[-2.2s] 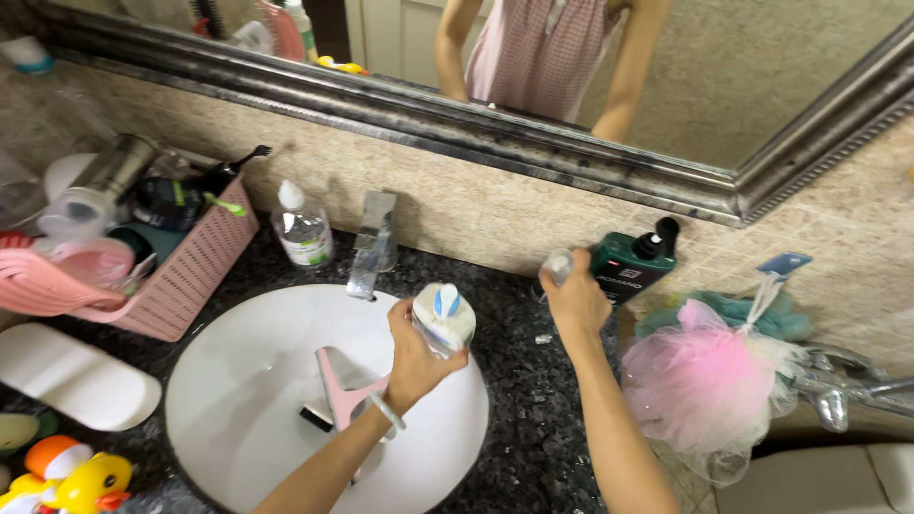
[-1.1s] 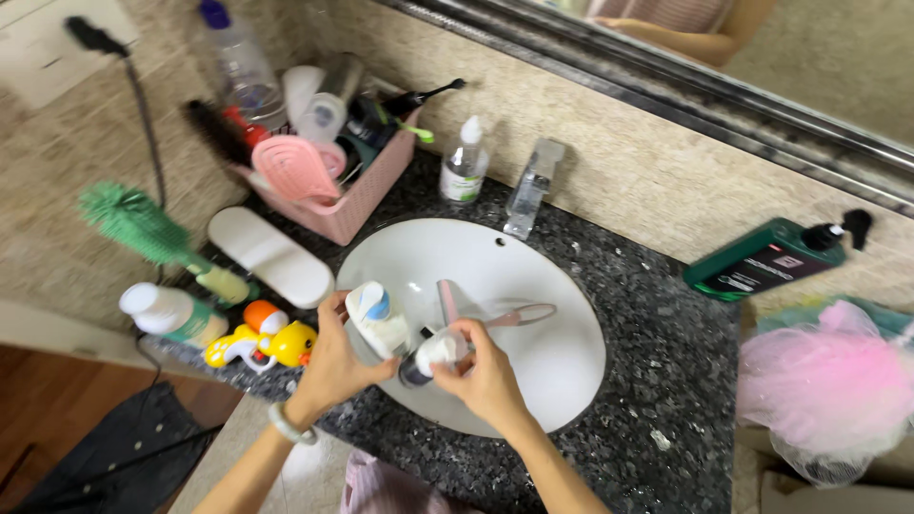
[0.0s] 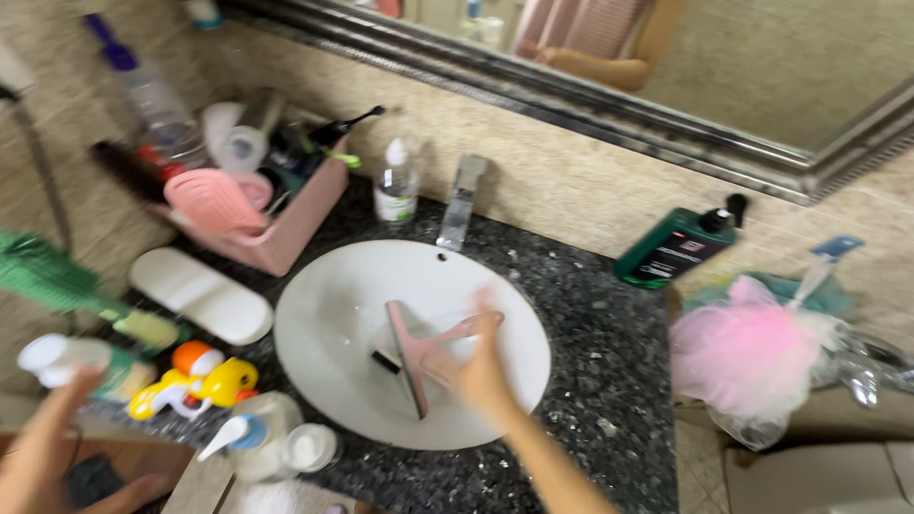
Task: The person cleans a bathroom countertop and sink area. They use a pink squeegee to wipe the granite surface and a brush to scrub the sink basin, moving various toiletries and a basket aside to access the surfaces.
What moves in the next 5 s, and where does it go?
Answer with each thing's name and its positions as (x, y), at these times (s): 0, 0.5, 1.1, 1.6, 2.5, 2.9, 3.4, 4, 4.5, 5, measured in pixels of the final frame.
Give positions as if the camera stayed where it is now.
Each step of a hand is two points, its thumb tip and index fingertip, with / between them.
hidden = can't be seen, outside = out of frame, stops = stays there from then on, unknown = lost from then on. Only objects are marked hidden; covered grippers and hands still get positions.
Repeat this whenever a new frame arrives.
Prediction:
green Romano pump bottle: (674, 247) (650, 256) (398, 328) (349, 335) (356, 330) stops
right hand: (432, 355)/(488, 296) (636, 237)/(739, 242) (383, 353)/(441, 262) (345, 358)/(384, 277) (448, 266)/(434, 264) (461, 278)/(452, 268) (564, 299)/(558, 276) (470, 277)/(467, 266) (595, 297)/(586, 277) (464, 276)/(459, 271)

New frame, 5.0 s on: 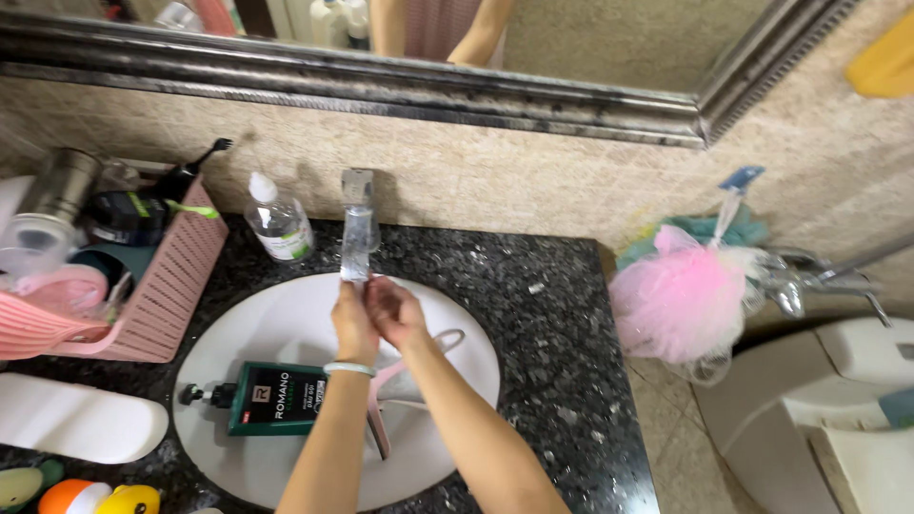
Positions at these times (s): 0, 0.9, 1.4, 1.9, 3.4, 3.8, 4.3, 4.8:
small white scrub brush: (404, 404) (404, 404) (415, 396) (427, 387) (440, 254) (550, 254) (574, 254) (593, 246)
left hand: (345, 284)/(367, 279) (397, 226)/(386, 230) (386, 228)/(375, 227) (399, 386)/(382, 364) (408, 403)/(396, 377) (422, 402)/(412, 378) (437, 401)/(429, 377) (444, 395)/(436, 371)
right hand: (394, 285)/(387, 282) (433, 333)/(427, 328) (391, 383)/(391, 369) (451, 385)/(458, 372) (442, 268)/(457, 268) (542, 269)/(551, 270) (565, 268)/(573, 259) (580, 252)/(576, 256)

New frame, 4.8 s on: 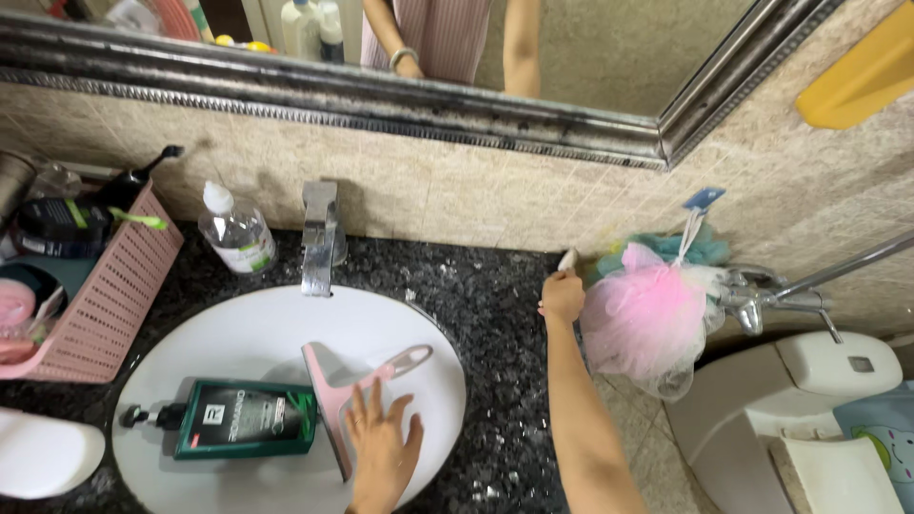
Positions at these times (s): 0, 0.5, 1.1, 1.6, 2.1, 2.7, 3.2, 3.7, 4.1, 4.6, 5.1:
small white scrub brush: (567, 266) (542, 261) (554, 262) (493, 269) (502, 398) (487, 366) (514, 402) (525, 468) outside outside outside
left hand: (414, 418)/(407, 393) (411, 412)/(407, 385) (384, 411)/(376, 385) (398, 409)/(392, 385) (423, 438)/(418, 416) (366, 449)/(358, 430) (405, 491)/(401, 470) outside outside outside outside
right hand: (555, 270)/(551, 274) (543, 249)/(537, 252) (563, 250)/(556, 257) (497, 253)/(495, 259) (516, 415)/(520, 382) (512, 377)/(506, 342) (541, 415)/(538, 379) (532, 472)/(539, 432) outside/(492, 489) outside outside

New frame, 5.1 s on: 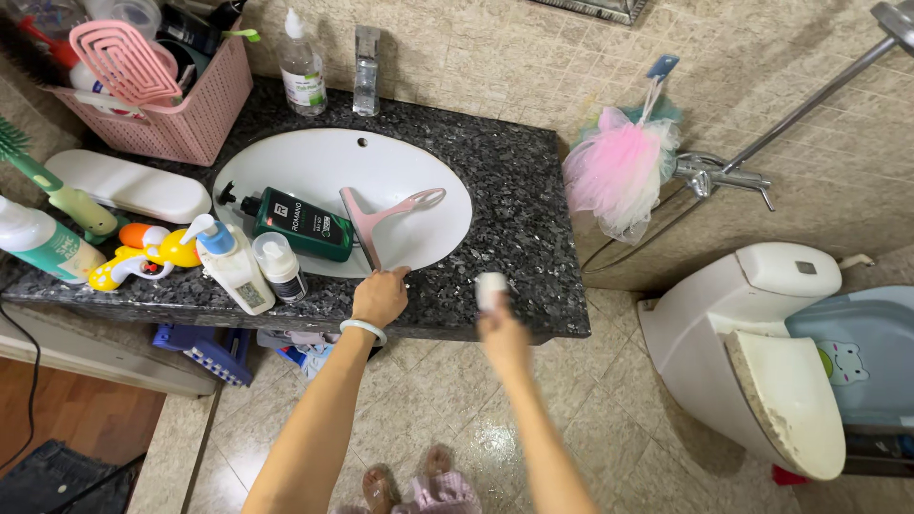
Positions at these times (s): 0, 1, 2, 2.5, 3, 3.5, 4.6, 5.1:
pink squeegee: (377, 218) (377, 218) (377, 218) (377, 218) (377, 218) (377, 218) (391, 191) (382, 119)
small white scrub brush: (490, 294) (537, 167) (484, 139) (503, 134) (383, 115) (449, 132) (369, 225) (369, 225)
left hand: (399, 285)/(405, 271) (416, 270)/(398, 266) (406, 296)/(388, 287) (396, 294)/(393, 298) (396, 270)/(384, 266) (383, 222)/(372, 219) (385, 253)/(373, 249) (392, 250)/(383, 245)
right hand: (493, 316)/(505, 295) (527, 169)/(532, 167) (477, 115)/(484, 119) (498, 115)/(501, 119) (377, 106)/(382, 104) (441, 129)/(448, 117) (410, 187)/(399, 178) (407, 117)/(408, 110)

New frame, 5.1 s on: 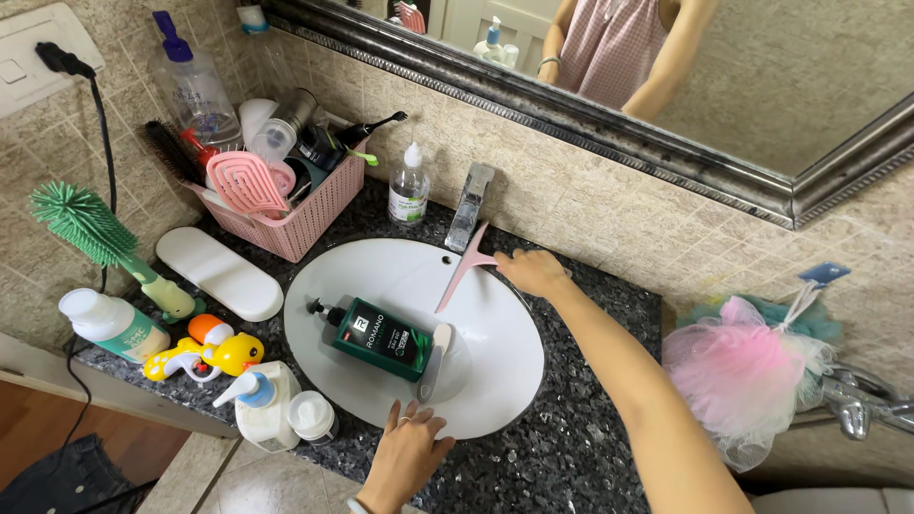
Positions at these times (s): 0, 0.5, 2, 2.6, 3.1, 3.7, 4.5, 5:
pink squeegee: (474, 260) (580, 304) (600, 304) (632, 331) (638, 485) outside outside (520, 463)
left hand: (450, 443)/(442, 428) (478, 445)/(471, 431) (491, 446)/(485, 424) (454, 454)/(438, 450) (461, 456)/(444, 453) (425, 498)/(423, 455) outside outside
right hand: (501, 271)/(503, 260) (605, 330)/(604, 316) (623, 329)/(629, 328) (638, 350)/(643, 352) outside outside outside (564, 502)/(555, 477)

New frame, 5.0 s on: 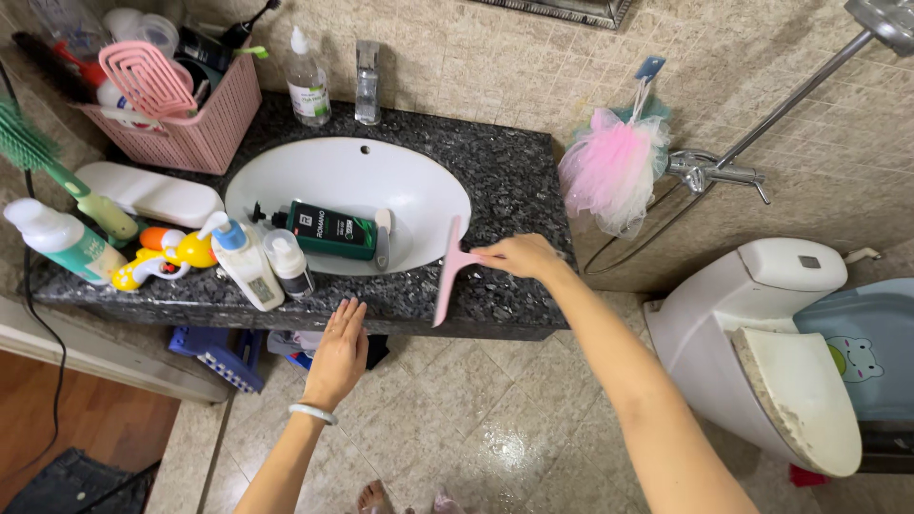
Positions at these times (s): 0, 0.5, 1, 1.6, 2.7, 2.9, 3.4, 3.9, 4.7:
pink squeegee: (460, 260) (587, 243) (561, 233) (484, 160) (428, 127) (490, 145) (568, 185) (414, 131) (399, 136)
left hand: (363, 330)/(361, 303) (390, 308)/(395, 283) (416, 250)/(419, 232) (428, 227)/(427, 212) (379, 207)/(378, 195) (404, 207)/(405, 195) (430, 214)/(435, 203) (398, 217)/(397, 207) (386, 211)/(386, 201)
right hand: (491, 261)/(484, 253) (606, 250)/(604, 244) (582, 231)/(583, 231) (504, 158)/(524, 165) (442, 127)/(466, 135) (504, 146)/(527, 159) (580, 181)/(605, 204) (434, 149)/(444, 165) (398, 143)/(403, 160)

